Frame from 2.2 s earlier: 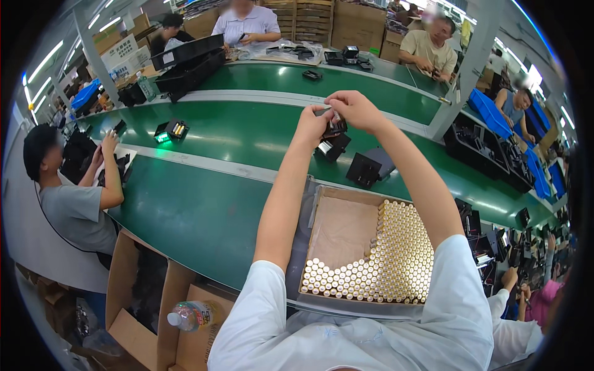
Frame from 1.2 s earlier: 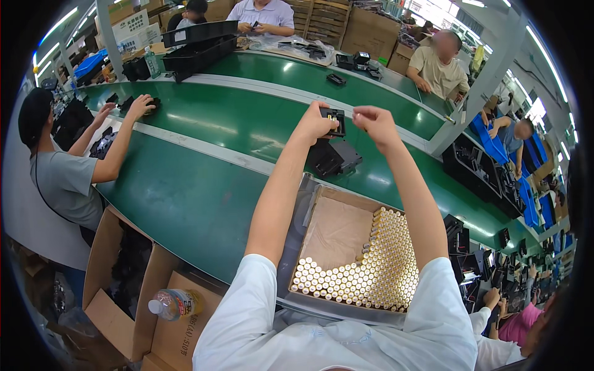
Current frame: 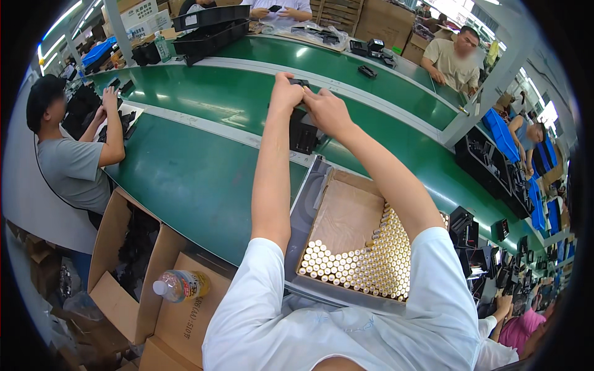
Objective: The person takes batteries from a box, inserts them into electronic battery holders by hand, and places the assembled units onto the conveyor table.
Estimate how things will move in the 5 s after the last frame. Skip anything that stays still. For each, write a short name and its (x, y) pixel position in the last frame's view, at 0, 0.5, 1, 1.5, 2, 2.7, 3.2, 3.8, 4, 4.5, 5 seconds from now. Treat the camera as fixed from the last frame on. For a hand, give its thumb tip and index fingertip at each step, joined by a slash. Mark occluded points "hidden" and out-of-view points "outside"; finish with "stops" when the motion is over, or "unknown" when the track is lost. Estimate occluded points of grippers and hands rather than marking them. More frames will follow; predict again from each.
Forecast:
black battery holder unit: (298, 97) (272, 127) (272, 127) (272, 127) (272, 127) (272, 127) (272, 127) hidden hidden hidden hidden
black battery holder unit: (304, 138) (323, 115) (355, 127) (348, 120) (356, 119) (355, 110) (381, 123) (359, 121) (354, 119) (354, 114) (356, 113)
handful of gold AA batteries: hidden hidden hidden (368, 250) (373, 119) (360, 102) (377, 110) (360, 119) (358, 109) stops
left hand: (299, 91)/(291, 78) (297, 81)/(281, 78) (351, 106)/(350, 109) (347, 105)/(351, 100) (361, 101)/(362, 96) (357, 92)/(349, 87) (378, 115)/(371, 98) (361, 105)/(346, 98) (361, 101)/(344, 94) (357, 100)/(339, 92) (354, 100)/(343, 91)
right hand: (308, 108)/(306, 96) (342, 111)/(341, 106) (379, 240)/(369, 238) (368, 250)/(369, 244) (375, 105)/(376, 120) (360, 103)/(371, 110) (381, 96)/(388, 104) (353, 128)/(359, 116) (350, 129)/(355, 113) (352, 126)/(361, 97) (354, 124)/(361, 105)

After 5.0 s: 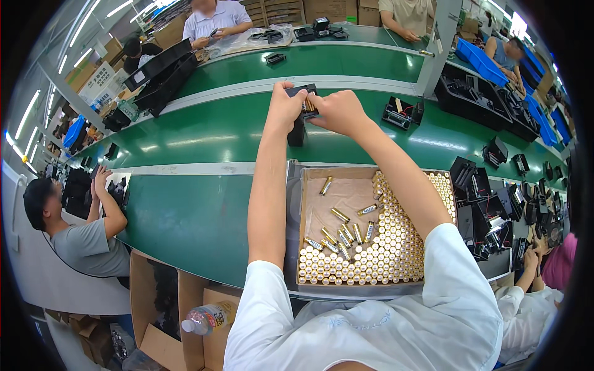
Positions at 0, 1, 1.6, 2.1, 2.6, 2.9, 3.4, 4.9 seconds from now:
black battery holder unit: (301, 109) (306, 110) (228, 138) stops
black battery holder unit: (403, 111) (403, 111) (349, 108) (323, 117) (316, 121) (306, 120) (291, 119) (267, 130)
handful of gold AA batteries: (310, 104) (309, 107) (331, 110) (349, 114) (347, 103) (346, 97) hidden hidden
left hand: (304, 93)/(291, 88) (301, 98)/(294, 88) (258, 100)/(245, 91) (317, 104)/(317, 102) (319, 107)/(321, 94) (316, 101)/(313, 93) (310, 93)/(304, 90) (295, 104)/(287, 99)
right hand: (314, 116)/(313, 94) (312, 120)/(321, 113) (354, 103)/(365, 111) (322, 107)/(326, 115) (324, 85)/(324, 86) (324, 87)/(328, 92) (320, 98)/(321, 94) (303, 125)/(306, 122)

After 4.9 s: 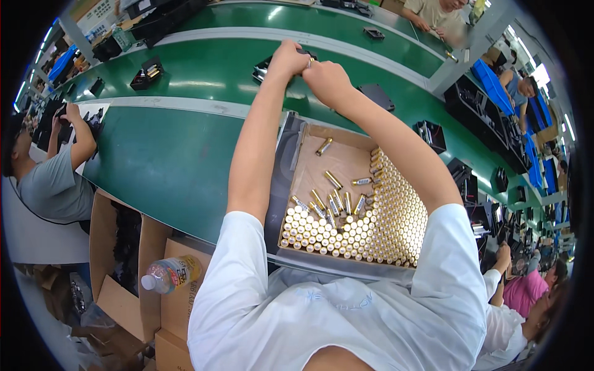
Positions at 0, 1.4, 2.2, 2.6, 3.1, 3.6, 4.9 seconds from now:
black battery holder unit: (290, 65) (220, 56) stops
black battery holder unit: (375, 97) (311, 77) (341, 70) (338, 73) (339, 66) (339, 61) (310, 82)
handful of gold AA batteries: (335, 197) (325, 107) (342, 48) (352, 60) (351, 58) (352, 62) hidden
left hand: (305, 58)/(297, 52) (303, 61)/(306, 64) (335, 39)/(339, 43) (339, 50)/(337, 49) (349, 55)/(334, 45) (345, 60)/(330, 41) (292, 60)/(282, 52)
right hand: (311, 80)/(314, 77) (324, 118)/(338, 123) (338, 48)/(346, 57) (347, 54)/(352, 56) (355, 33)/(353, 51) (352, 50)/(354, 70) (308, 120)/(305, 120)

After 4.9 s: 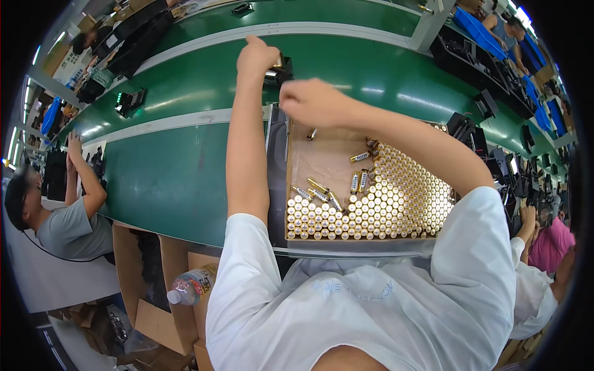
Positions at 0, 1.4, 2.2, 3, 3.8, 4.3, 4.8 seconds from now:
black battery holder unit: (278, 71) (169, 78) stops
black battery holder unit: (485, 104) (485, 104) (485, 104) (485, 104) (412, 74) (485, 104) (482, 135)
handful of gold AA batteries: (359, 180) (343, 176) (334, 151) (264, 126) hidden hidden hidden
left hand: (264, 53)/(253, 48) (257, 54)/(248, 52) (257, 61)/(251, 58) (269, 67)/(266, 62) (368, 73)/(373, 49) (471, 106)/(474, 89) (468, 140)/(476, 125)
right hand: (291, 108)/(289, 109) (350, 179)/(353, 170) (339, 153)/(338, 146) (288, 130)/(283, 123) (236, 122)/(231, 110) (235, 204)/(214, 177) (319, 241)/(303, 222)

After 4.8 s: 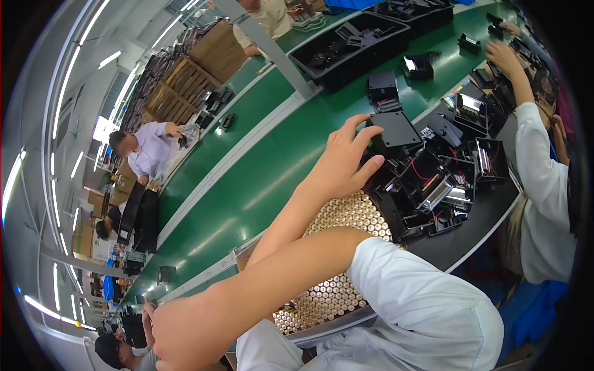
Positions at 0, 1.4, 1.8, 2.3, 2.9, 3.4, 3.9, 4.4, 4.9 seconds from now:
black battery holder unit: (394, 134) (391, 149) (391, 149) (391, 149) hidden hidden hidden hidden hidden
black battery holder unit: (382, 91) (382, 91) (324, 136) (309, 148) (268, 175) (228, 214) (226, 207) (219, 212) (226, 210)
handful of gold AA batteries: hidden hidden hidden (184, 343) (178, 275) (220, 196) (202, 186) (209, 199) (209, 187)
left hand: (379, 161)/(377, 133) (358, 136)/(359, 121) (312, 160)/(314, 155) (298, 159)/(296, 159) (241, 184)/(243, 179) (214, 197)/(222, 189) (209, 197)/(210, 193) (207, 198)/(204, 195) (222, 202)/(208, 194)
right hand: (187, 353)/(181, 348) (189, 346)/(186, 336) (196, 335)/(194, 333) (199, 325)/(197, 321) (185, 273)/(185, 268) (225, 196)/(219, 197) (208, 194)/(212, 196) (211, 197)/(220, 197) (210, 194)/(214, 189)

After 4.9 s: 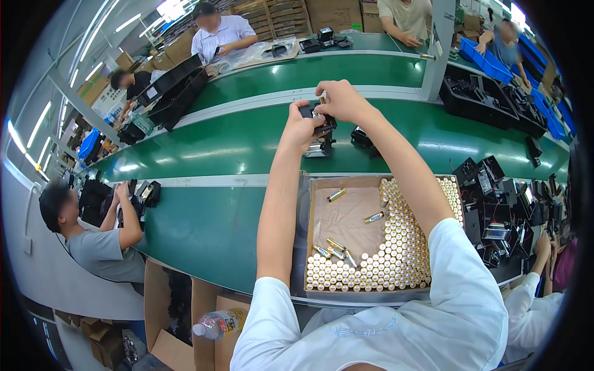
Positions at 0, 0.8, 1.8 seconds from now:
black battery holder unit: (319, 130) (303, 131) (253, 149)
black battery holder unit: (362, 137) (362, 137) (291, 157)
left hand: (321, 120)/(307, 104) (310, 121)/(295, 106) (306, 141)/(305, 132)
right hand: (319, 104)/(324, 103) (312, 133)/(318, 131) (323, 248)/(337, 240)

